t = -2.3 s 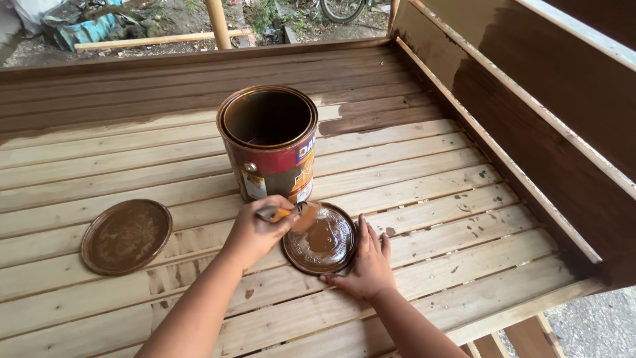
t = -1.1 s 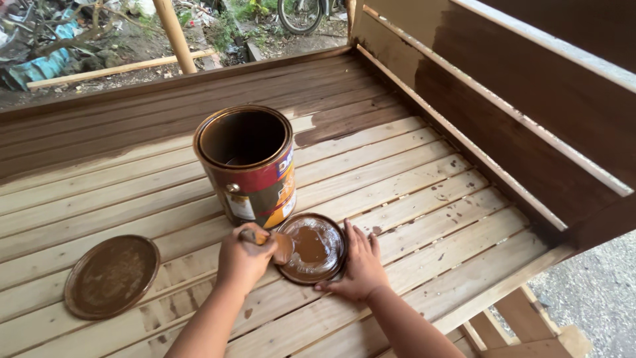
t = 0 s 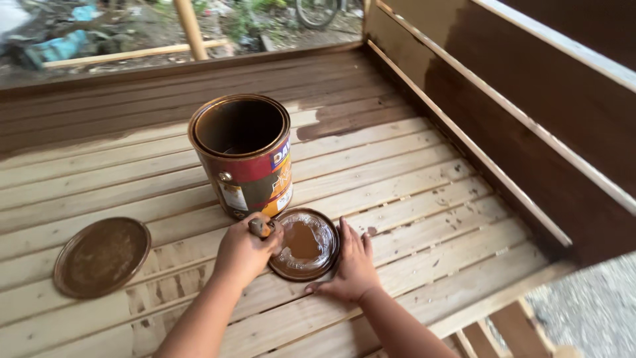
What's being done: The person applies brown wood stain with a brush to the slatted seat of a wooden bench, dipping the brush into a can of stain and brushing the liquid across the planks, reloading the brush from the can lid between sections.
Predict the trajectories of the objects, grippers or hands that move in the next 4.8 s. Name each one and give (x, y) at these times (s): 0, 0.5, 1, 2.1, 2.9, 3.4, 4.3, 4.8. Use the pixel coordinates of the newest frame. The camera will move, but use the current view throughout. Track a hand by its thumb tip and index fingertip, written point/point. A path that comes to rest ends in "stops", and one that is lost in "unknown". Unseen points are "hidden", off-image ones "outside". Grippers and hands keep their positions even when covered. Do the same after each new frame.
paintbrush with orange and black handle: (264, 231) (287, 270) (264, 239) (286, 226) (310, 141) (384, 124) (307, 143) (399, 124)
left hand: (284, 227)/(275, 235) (284, 281)/(291, 269) (281, 242)/(272, 232) (298, 226)/(297, 218) (318, 137)/(316, 132) (391, 121)/(387, 120) (314, 139)/(312, 134) (405, 118)/(399, 117)
right hand: (306, 293)/(348, 218) (300, 296)/(340, 217) (297, 296)/(335, 217) (366, 254)/(374, 203) (407, 191)/(423, 169) (408, 192)/(423, 170) stops

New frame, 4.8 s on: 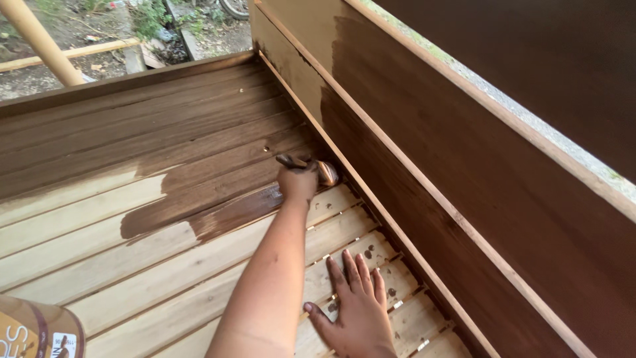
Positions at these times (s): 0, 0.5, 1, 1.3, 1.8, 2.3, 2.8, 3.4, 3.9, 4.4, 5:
paintbrush with orange and black handle: (309, 168) (208, 207) (307, 171) (295, 178) (305, 173) (317, 164) (315, 168) (295, 176) (232, 202) (298, 175) (190, 207)
left hand: (314, 160)/(308, 158) (219, 201)/(216, 202) (304, 166)/(299, 163) (296, 172)/(287, 171) (309, 165)/(300, 164) (325, 156)/(318, 156) (319, 160)/(311, 158) (301, 170)/(297, 167) (236, 197)/(228, 197) (300, 165)/(293, 167) (196, 195)/(189, 197)

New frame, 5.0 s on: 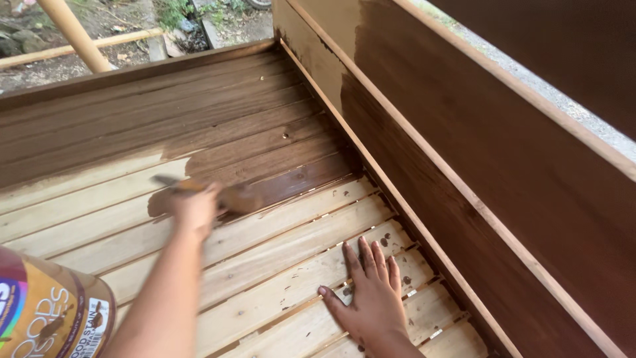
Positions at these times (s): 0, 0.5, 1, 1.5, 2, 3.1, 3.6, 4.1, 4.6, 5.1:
paintbrush with orange and black handle: (211, 192) (311, 157) (181, 198) (328, 156) (237, 193) (215, 197) (262, 162) (327, 138) (167, 178) (277, 144)
left hand: (217, 181)/(210, 182) (308, 149)/(296, 149) (191, 189)/(186, 190) (334, 152)/(327, 153) (245, 189)/(237, 187) (227, 194)/(219, 192) (254, 172)/(257, 171) (331, 129)/(323, 130) (180, 174)/(174, 173) (285, 132)/(275, 135)

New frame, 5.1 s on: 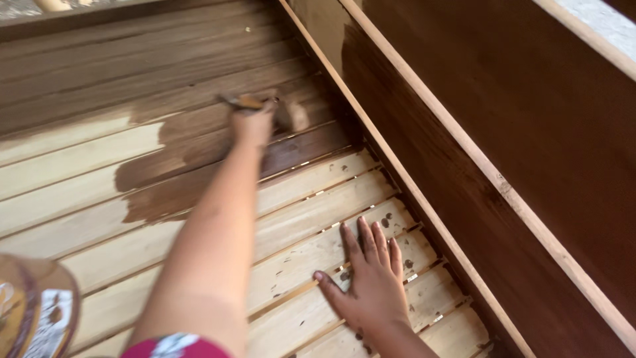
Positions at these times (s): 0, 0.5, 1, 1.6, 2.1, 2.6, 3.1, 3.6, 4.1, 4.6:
paintbrush with orange and black handle: (266, 107) (251, 110) (170, 116) (309, 89) (137, 127) (314, 82) (271, 105) (85, 149) (303, 102) (281, 159)
left hand: (276, 93)/(264, 97) (258, 98)/(244, 97) (161, 132)/(159, 129) (316, 75)/(302, 78) (158, 125)/(145, 127) (307, 88)/(306, 85) (275, 93)/(263, 91) (99, 152)/(89, 148) (318, 103)/(310, 92) (290, 153)/(280, 151)

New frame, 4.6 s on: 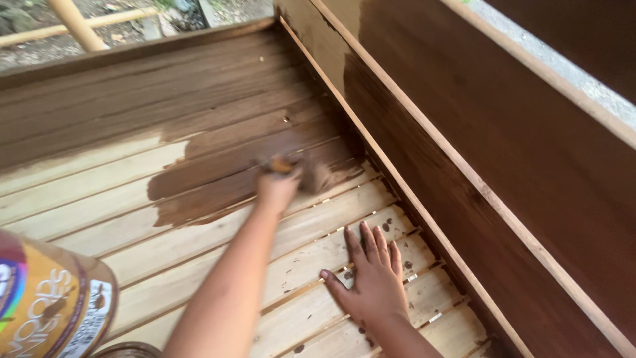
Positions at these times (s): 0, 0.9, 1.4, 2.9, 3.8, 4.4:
paintbrush with orange and black handle: (294, 171) (187, 136) (312, 100) (187, 128) (306, 97) (153, 128)
left hand: (302, 166)/(293, 164) (197, 130)/(195, 121) (315, 93)/(309, 94) (199, 123)/(191, 125) (310, 89)/(300, 93) (166, 129)/(153, 126)
right hand: (323, 270)/(350, 223) (323, 223)/(358, 189) (326, 224)/(359, 192) (320, 221)/(357, 188) (324, 226)/(359, 195) (318, 221)/(355, 189)

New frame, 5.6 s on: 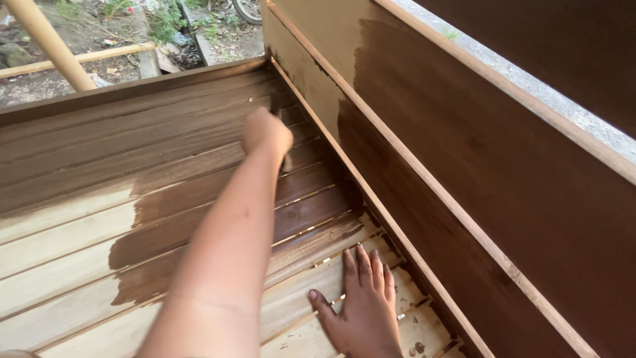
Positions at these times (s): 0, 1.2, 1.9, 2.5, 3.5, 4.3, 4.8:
paintbrush with orange and black handle: (280, 134) (283, 146) (128, 184) outside outside outside outside
left hand: (279, 124)/(272, 122) (288, 137)/(277, 135) (133, 159)/(140, 172) outside outside outside outside
right hand: (313, 287)/(353, 246) (313, 289)/(352, 249) (324, 271)/(343, 236) outside outside outside outside

